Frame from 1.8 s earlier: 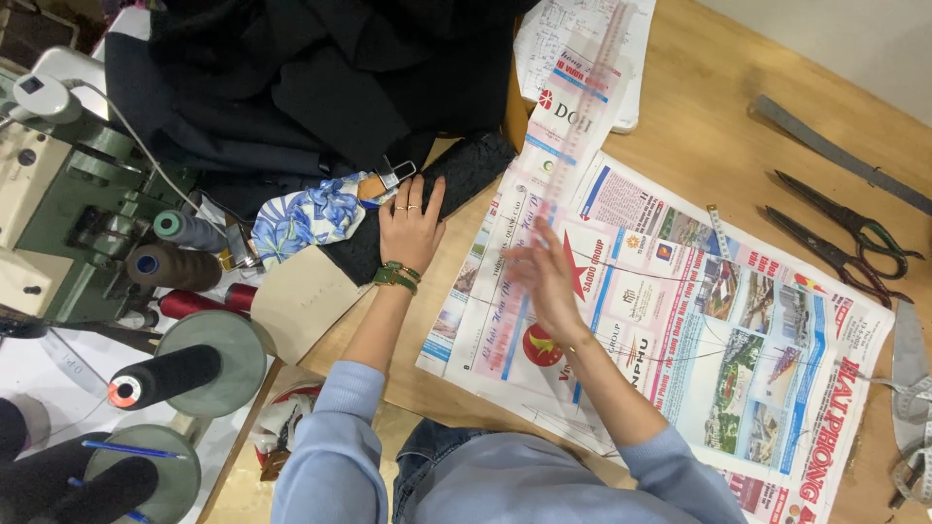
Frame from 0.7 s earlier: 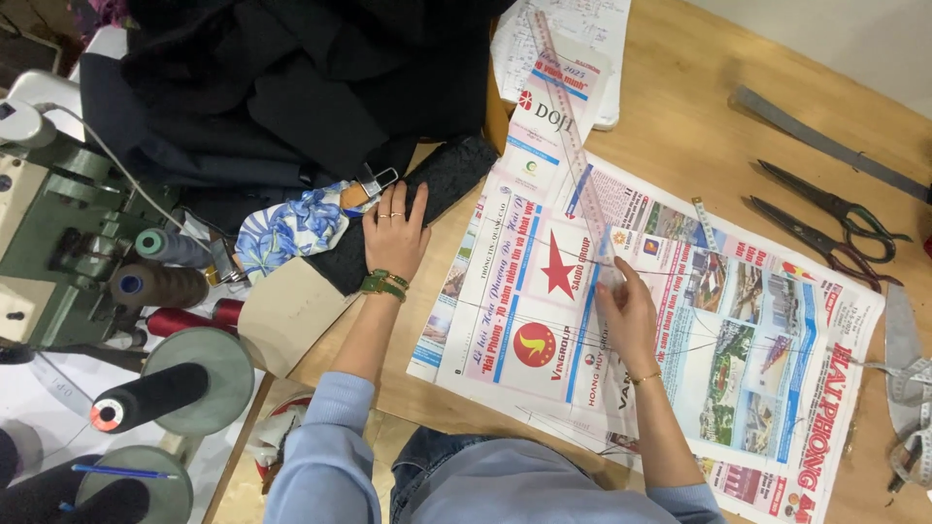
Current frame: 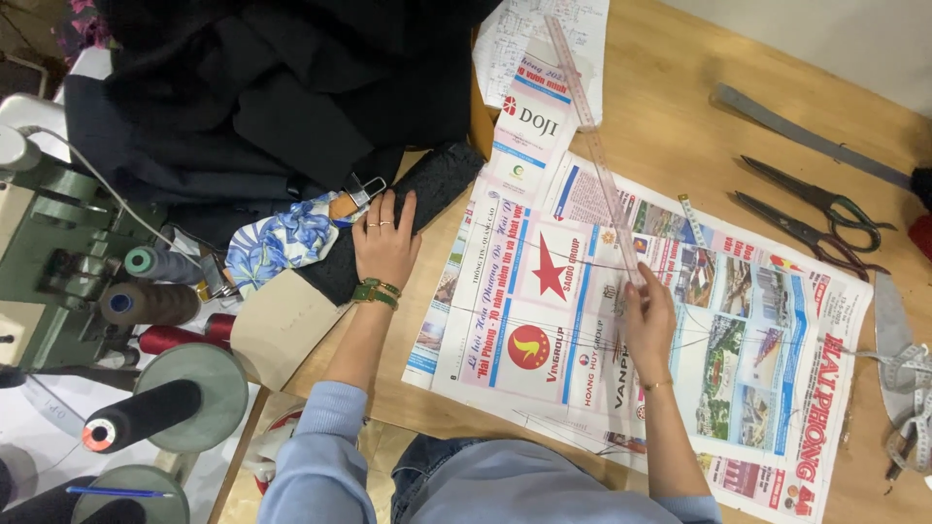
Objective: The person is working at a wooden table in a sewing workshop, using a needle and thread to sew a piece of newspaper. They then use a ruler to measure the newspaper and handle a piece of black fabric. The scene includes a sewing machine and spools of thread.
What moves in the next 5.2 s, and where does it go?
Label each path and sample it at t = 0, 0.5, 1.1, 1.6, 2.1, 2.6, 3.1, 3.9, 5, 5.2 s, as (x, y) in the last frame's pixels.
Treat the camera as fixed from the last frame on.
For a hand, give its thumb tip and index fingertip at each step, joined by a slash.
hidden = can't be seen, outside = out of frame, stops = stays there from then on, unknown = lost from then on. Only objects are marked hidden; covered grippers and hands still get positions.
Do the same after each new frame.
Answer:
long clear ruler: (619, 226) (540, 214) (463, 208) (420, 247) (430, 269) (414, 278) (399, 290) (397, 297) (421, 278) (442, 242)
right hand: (634, 288)/(640, 268) (596, 324)/(592, 295) (552, 332)/(542, 299) (529, 338)/(515, 309) (522, 345)/(508, 313) (492, 337)/(471, 302) (468, 344)/(451, 313) (474, 357)/(455, 325) (495, 364)/(484, 322) (506, 355)/(504, 307)

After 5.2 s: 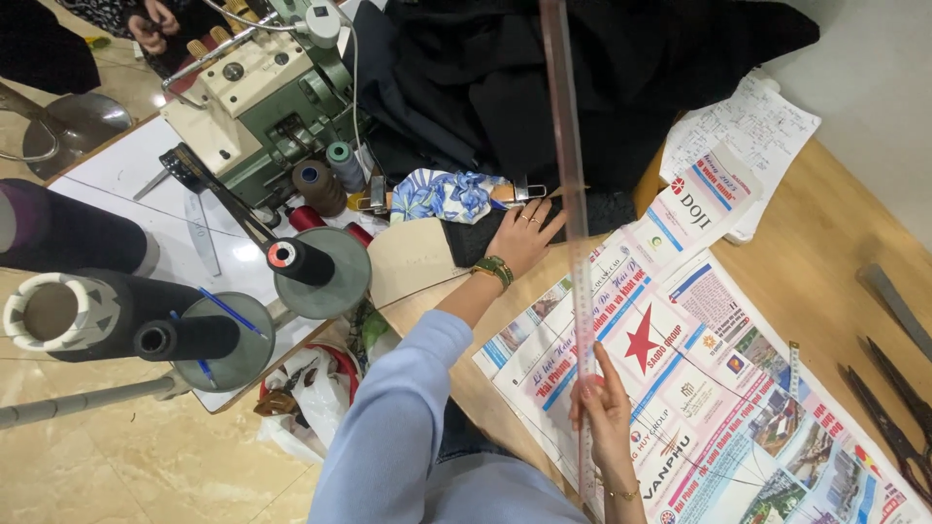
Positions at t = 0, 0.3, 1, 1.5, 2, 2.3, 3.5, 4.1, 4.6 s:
long clear ruler: (578, 262) (617, 257) (674, 302) (684, 288) (672, 267) (547, 270) (524, 279) (514, 278) (500, 277)
folded black lace fabric: (542, 226) (542, 226) (542, 226) (520, 234) (471, 150) (469, 148) (473, 145) stops
left hand: (549, 238)/(565, 212) (544, 231)/(565, 212) (556, 234)/(564, 199) (521, 217)/(525, 206) (447, 134)/(489, 145) (439, 123)/(492, 145) (434, 128)/(439, 132) (436, 127)/(449, 134) (439, 125)/(460, 133)
right hand: (585, 384)/(600, 344) (587, 387)/(619, 347) (618, 406)/(657, 379) (622, 397)/(662, 372) (611, 395)/(655, 366) (570, 403)/(580, 366) (540, 398)/(549, 361) (537, 402)/(543, 364) (537, 402)/(542, 367)

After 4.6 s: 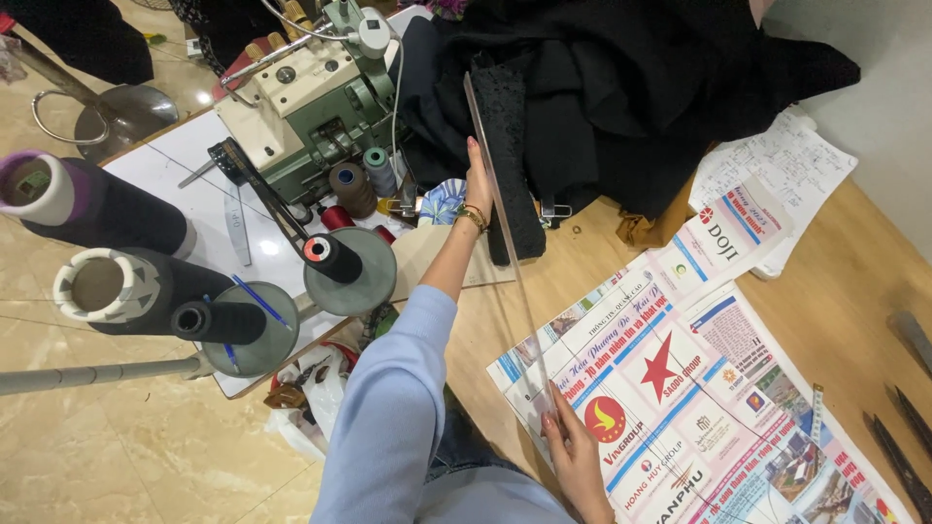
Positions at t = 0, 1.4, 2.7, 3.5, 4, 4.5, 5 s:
long clear ruler: (517, 291) (513, 288) (511, 274) (504, 279) stops
left hand: (470, 139)/(489, 148) (472, 141)/(471, 137) (469, 142)/(473, 137) (476, 138)/(474, 144) stops

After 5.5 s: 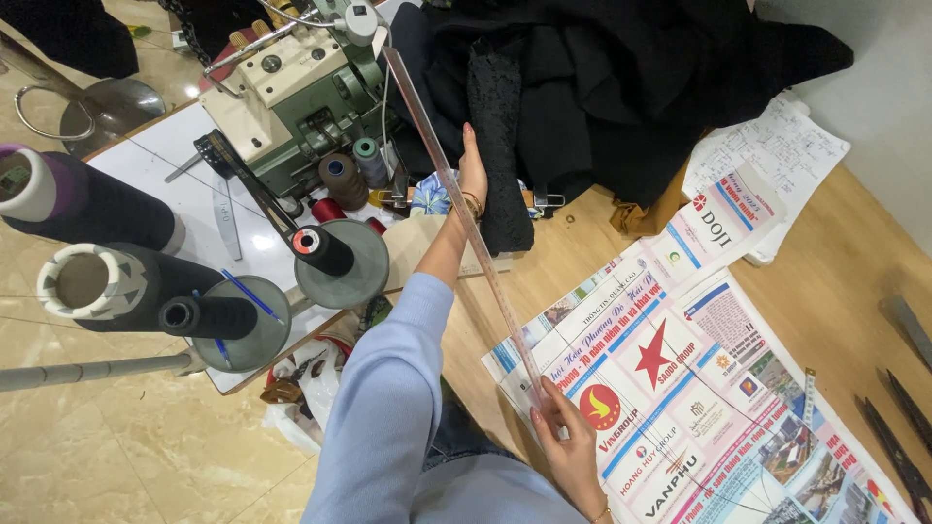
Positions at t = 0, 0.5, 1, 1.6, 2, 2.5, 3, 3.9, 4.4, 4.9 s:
long clear ruler: (491, 274) (491, 304) (530, 278) (494, 284) (487, 285) (490, 277) (484, 276) (485, 281) (514, 280) (614, 341)
folded black lace fabric: (499, 148) (498, 148) (498, 149) (498, 149) (497, 147) (498, 147) (499, 149) (499, 149) (500, 149) (477, 175)
left hand: (465, 126)/(468, 133) (466, 124)/(475, 133) (466, 124)/(475, 134) (466, 124)/(474, 134) (465, 125)/(473, 133) (465, 124)/(475, 135) (466, 125)/(472, 133) (466, 125)/(478, 138) (467, 125)/(479, 134) (568, 204)/(537, 174)
right hand: (529, 417)/(545, 381) (527, 417)/(528, 383) (551, 405)/(560, 371) (538, 401)/(541, 368) (527, 405)/(531, 372) (529, 395)/(533, 361) (521, 397)/(527, 364) (524, 410)/(529, 376) (543, 407)/(554, 372) (607, 477)/(639, 455)

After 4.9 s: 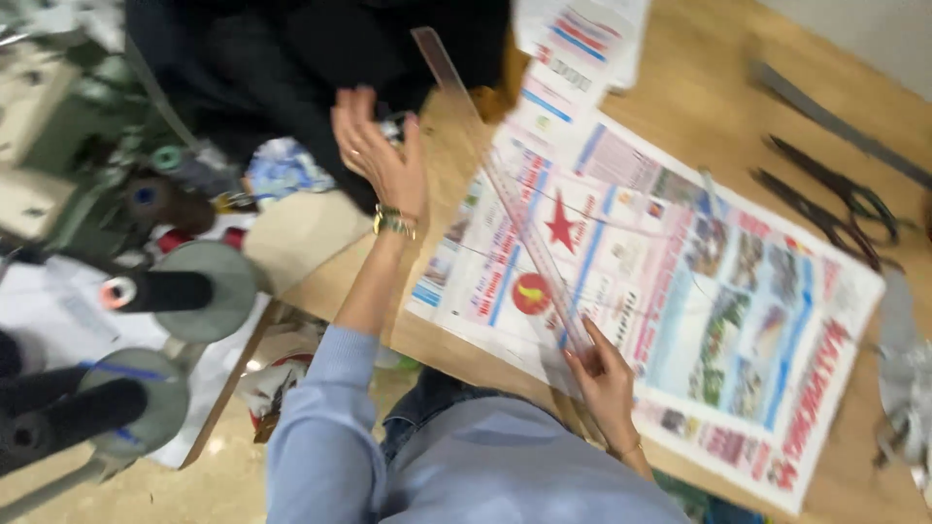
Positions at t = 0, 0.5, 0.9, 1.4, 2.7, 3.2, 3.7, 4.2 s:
long clear ruler: (517, 233) (651, 245) (801, 262) (863, 223) (796, 202) stops
newspaper pattern piece with red star: (623, 284) (649, 294) (654, 289) (650, 288) (641, 313) (619, 294) stops
white measuring tape: (903, 393) (903, 393) (903, 393) (903, 393) (859, 343) (828, 332) (710, 200) (731, 205)
left hand: (410, 121)/(362, 104) (508, 239)/(476, 191) (497, 237)/(464, 209) (478, 230)/(454, 213) (464, 228)/(455, 227) (461, 223)/(448, 201) (602, 360)/(604, 313) (601, 360)/(603, 313)
right hand: (569, 354)/(587, 321) (644, 398)/(671, 370) (741, 388)/(774, 366) (816, 289)/(845, 264) (800, 341)/(825, 328) (775, 337)/(808, 334) (724, 233)/(742, 214) (727, 223)/(735, 221)

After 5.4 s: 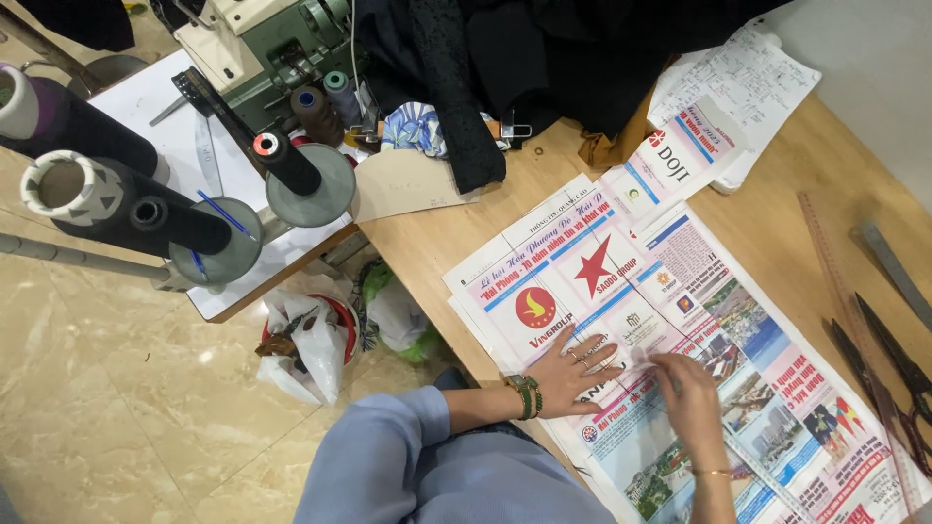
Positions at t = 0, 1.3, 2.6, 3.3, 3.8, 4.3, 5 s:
newspaper pattern piece with red star: (648, 346) (648, 346) (648, 346) (648, 346) (654, 363) (681, 367) (634, 385)
white measuring tape: (714, 429) (719, 455) (684, 421) (740, 475) outside outside outside
left hand: (601, 409)/(622, 369) (546, 333)/(542, 289) (484, 285)/(474, 249) (488, 285)/(479, 248) (508, 282)/(507, 227) (524, 280)/(519, 276) (491, 227)/(466, 182)
right hand: (656, 370)/(651, 359) (644, 372)/(646, 365) (609, 356)/(629, 329) (601, 364)/(601, 356) outside (910, 494)/outside (821, 475)/(819, 497)

